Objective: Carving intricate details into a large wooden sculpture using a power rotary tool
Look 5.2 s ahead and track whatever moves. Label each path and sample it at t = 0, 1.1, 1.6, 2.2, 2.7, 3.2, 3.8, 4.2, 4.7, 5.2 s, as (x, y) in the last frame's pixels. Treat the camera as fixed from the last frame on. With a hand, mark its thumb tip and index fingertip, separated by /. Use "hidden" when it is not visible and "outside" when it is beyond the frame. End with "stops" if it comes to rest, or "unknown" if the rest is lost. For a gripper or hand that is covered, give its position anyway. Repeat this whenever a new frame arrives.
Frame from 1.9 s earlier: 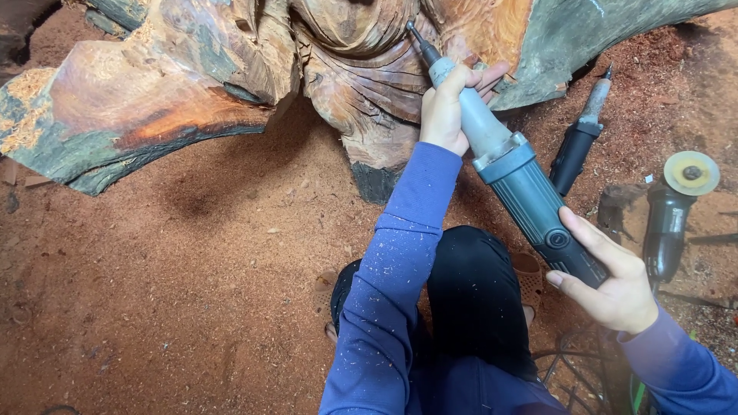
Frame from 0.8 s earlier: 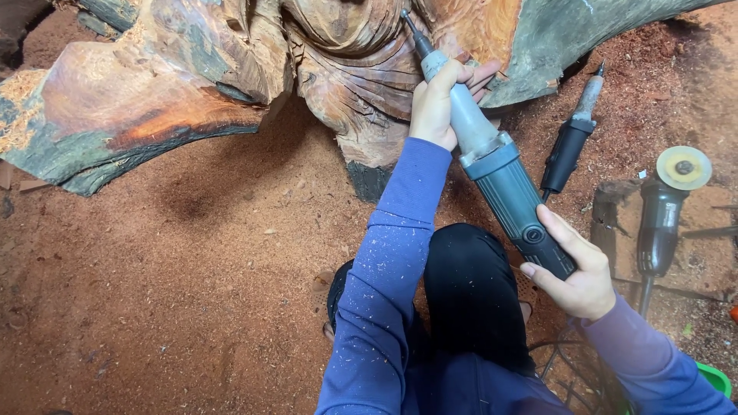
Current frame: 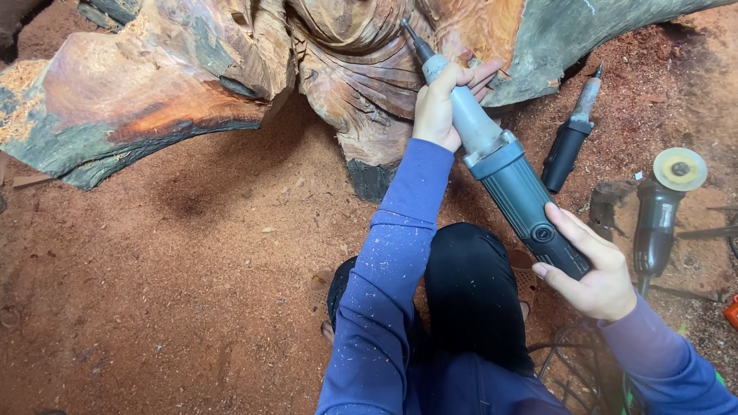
left hand: (462, 75)/(480, 65) (460, 80)/(474, 70) (458, 80)/(462, 78) (461, 77)/(466, 76) (463, 73)/(485, 60) (465, 76)/(470, 76) (467, 74)/(484, 60) (467, 70)/(480, 60) stops
right hand: (541, 274)/(549, 211) (557, 275)/(558, 208) (567, 273)/(564, 204) (572, 273)/(570, 201) (570, 276)/(572, 204) (566, 276)/(566, 206) (556, 275)/(563, 207) (549, 273)/(559, 209) (546, 273)/(558, 209) (531, 270)/(547, 210)

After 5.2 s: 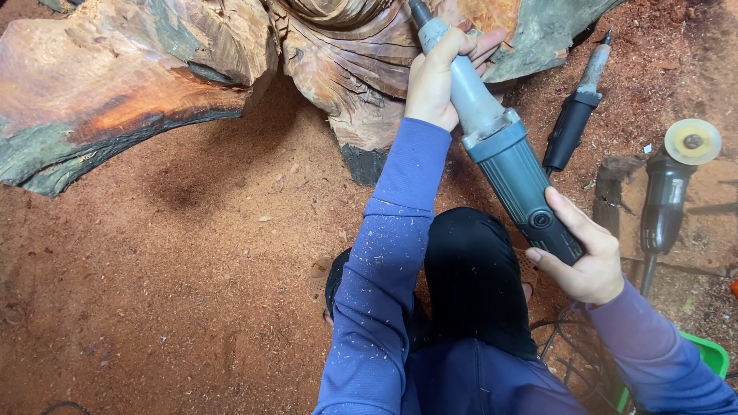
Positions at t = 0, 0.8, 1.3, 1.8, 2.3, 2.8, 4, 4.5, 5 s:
right hand: (533, 258)/(551, 195) (548, 261)/(557, 194) (525, 256)/(540, 196) (528, 257)/(541, 196) (519, 251)/(536, 195) (521, 254)/(538, 196) (515, 252)/(531, 195) (518, 251)/(534, 195) (530, 257)/(541, 195)

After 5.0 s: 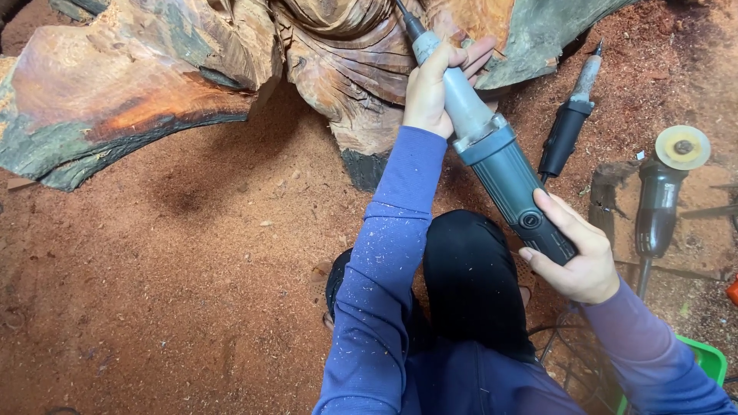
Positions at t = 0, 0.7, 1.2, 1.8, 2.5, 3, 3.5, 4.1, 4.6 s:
teal and gray rotary die grinder: (488, 144) (490, 145) (490, 145) (466, 163) (467, 155) (470, 152) (466, 155) stops
left hand: (455, 57)/(473, 43) (452, 62)/(463, 56) (449, 65)/(446, 65) (459, 85)/(444, 91) (463, 78)/(447, 82) (466, 80)/(452, 82) (453, 87)/(450, 86) stops
right hand: (528, 257)/(538, 196) (537, 260)/(541, 197) (542, 257)/(545, 195) (485, 251)/(504, 195) (475, 231)/(500, 170) (485, 227)/(504, 165) stops

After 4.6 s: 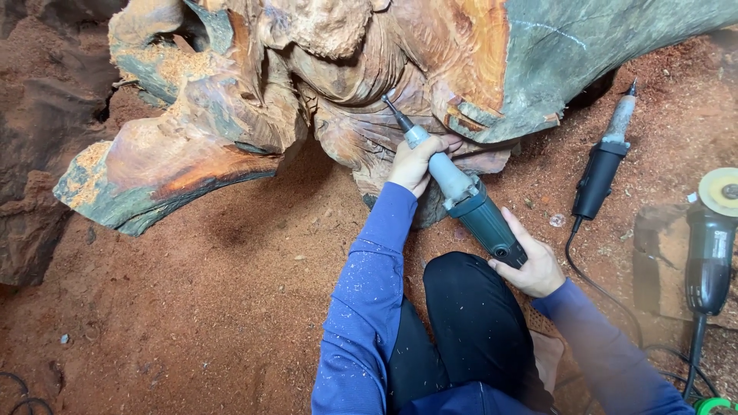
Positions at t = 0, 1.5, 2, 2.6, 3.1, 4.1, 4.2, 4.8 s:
left hand: (447, 142)/(449, 138) (451, 141)/(456, 135) (452, 138)/(455, 135) (453, 138)/(454, 134) (450, 144)/(453, 138) (449, 146)/(449, 140) (448, 146)/(449, 142) (451, 128)/(461, 120)
right hand: (488, 267)/(501, 209) (485, 268)/(500, 209) (484, 270)/(500, 211) (485, 267)/(501, 209) (486, 270)/(498, 212) (487, 270)/(501, 211) (489, 270)/(500, 212) (504, 303)/(515, 246)

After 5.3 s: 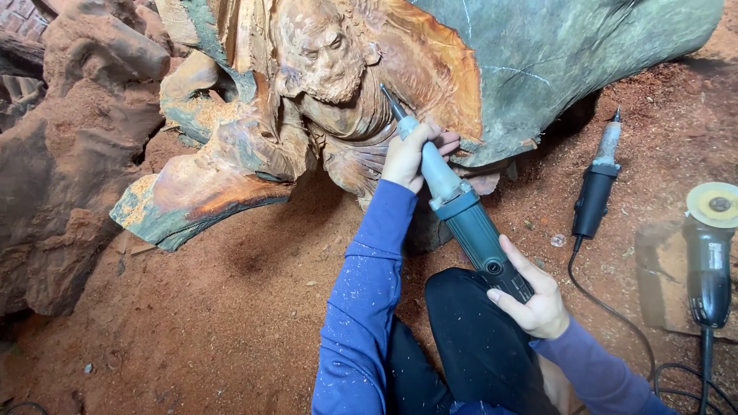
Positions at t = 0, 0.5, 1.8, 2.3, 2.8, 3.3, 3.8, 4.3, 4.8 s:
teal and gray rotary die grinder: (457, 204) (457, 205) (463, 217) (464, 225) (458, 220) (458, 224) (441, 256) (439, 305) (474, 346)
left hand: (430, 131)/(436, 129) (432, 135)/(437, 129) (429, 151)/(433, 146) (434, 156)/(446, 147) (430, 155)/(432, 155) (427, 161)/(435, 154) (410, 192)/(416, 191) (425, 231)/(437, 222) (474, 259)/(471, 254)
right hand: (496, 299)/(504, 241) (494, 296)/(502, 241) (509, 304)/(508, 251) (514, 318)/(513, 256) (500, 311)/(505, 253) (504, 313)/(506, 257) (497, 367)/(490, 288) outside/(455, 385) outside/(480, 410)

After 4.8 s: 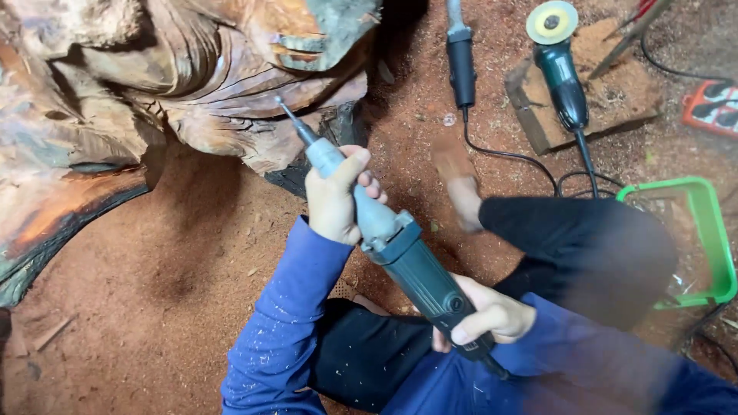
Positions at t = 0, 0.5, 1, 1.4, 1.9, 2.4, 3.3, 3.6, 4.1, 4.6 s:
teal and gray rotary die grinder: (395, 243) (389, 201) (397, 177) (353, 164) (326, 127) (332, 123) (328, 121) stops
left hand: (361, 155)/(358, 151) outside/(390, 401) (354, 401)/(381, 346) (310, 75)/(318, 85) (278, 67)/(297, 41) (279, 68)/(297, 49) (278, 68)/(287, 52) (277, 63)/(286, 46) (274, 66)/(282, 54) (270, 59)/(282, 44)
right hand: (464, 339)/(426, 298) (458, 302)/(404, 266) (445, 287)/(408, 263) (410, 266)/(381, 216) (423, 228)/(376, 155) (435, 221)/(390, 154) (426, 215)/(384, 153) (420, 216)/(379, 155) stops

